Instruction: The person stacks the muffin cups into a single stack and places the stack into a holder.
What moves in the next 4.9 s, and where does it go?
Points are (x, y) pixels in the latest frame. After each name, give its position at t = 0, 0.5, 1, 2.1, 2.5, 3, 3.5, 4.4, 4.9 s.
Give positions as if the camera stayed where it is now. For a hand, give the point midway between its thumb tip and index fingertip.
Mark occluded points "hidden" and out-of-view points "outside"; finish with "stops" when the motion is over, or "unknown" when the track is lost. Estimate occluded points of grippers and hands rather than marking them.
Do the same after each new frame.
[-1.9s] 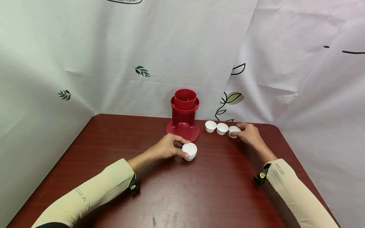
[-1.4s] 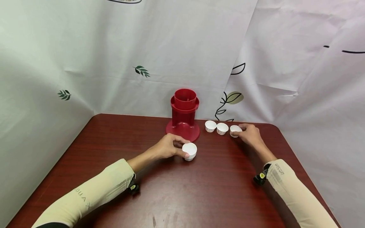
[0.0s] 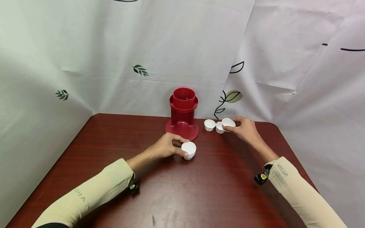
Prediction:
white paper muffin cup: (229, 124) (221, 127) (211, 130) (191, 143) (190, 145) (189, 147) stops
right hand: (225, 124) (217, 126) (208, 129) (187, 143) (186, 146) (186, 147) stops

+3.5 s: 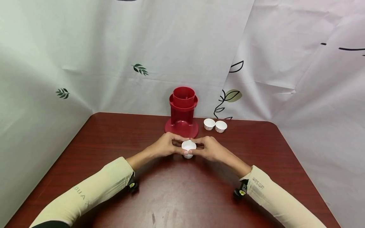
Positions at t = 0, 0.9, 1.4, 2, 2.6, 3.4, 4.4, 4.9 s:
right hand: (186, 148) (186, 148) (187, 148) (199, 135) (211, 124) (206, 123) stops

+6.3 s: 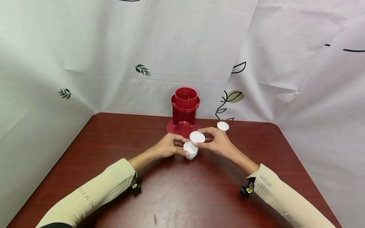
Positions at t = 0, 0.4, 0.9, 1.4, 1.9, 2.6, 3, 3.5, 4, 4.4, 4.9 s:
white paper muffin cup: (197, 139) (195, 141) (192, 146) stops
right hand: (194, 140) (191, 142) (188, 147) (189, 147) (188, 149) (188, 149) (188, 150) (187, 149) (189, 146) (204, 129) (222, 121)

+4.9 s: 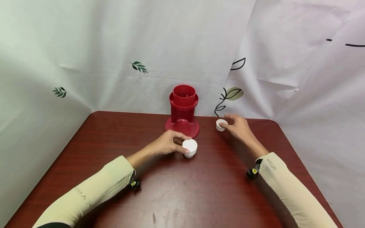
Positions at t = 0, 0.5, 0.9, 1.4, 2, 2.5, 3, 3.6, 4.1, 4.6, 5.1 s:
white paper muffin cup: (221, 125) (222, 124) (222, 124) (220, 124) (211, 130) (206, 131) (202, 133) (198, 134) (195, 136) (192, 141) (189, 145)
right hand: (221, 119) (220, 121) (219, 123) (216, 123) (207, 128) (202, 131) (197, 134) (194, 135) (191, 137) (189, 142) (187, 146)

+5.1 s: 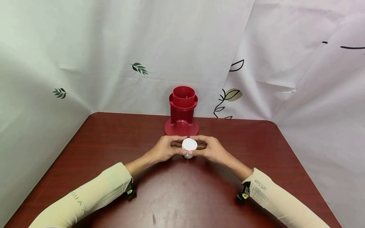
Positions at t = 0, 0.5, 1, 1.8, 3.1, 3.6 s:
white paper muffin cup stack: (188, 155) (189, 154) (188, 154) (189, 154) (186, 146) (187, 135)
white paper muffin cup: (189, 146) (190, 146) (189, 146) (190, 146) (187, 139) (188, 128)
left hand: (185, 147) (186, 146) (186, 148) (186, 146) (183, 142) (182, 131)
right hand: (186, 147) (187, 147) (186, 148) (187, 146) (186, 142) (188, 132)

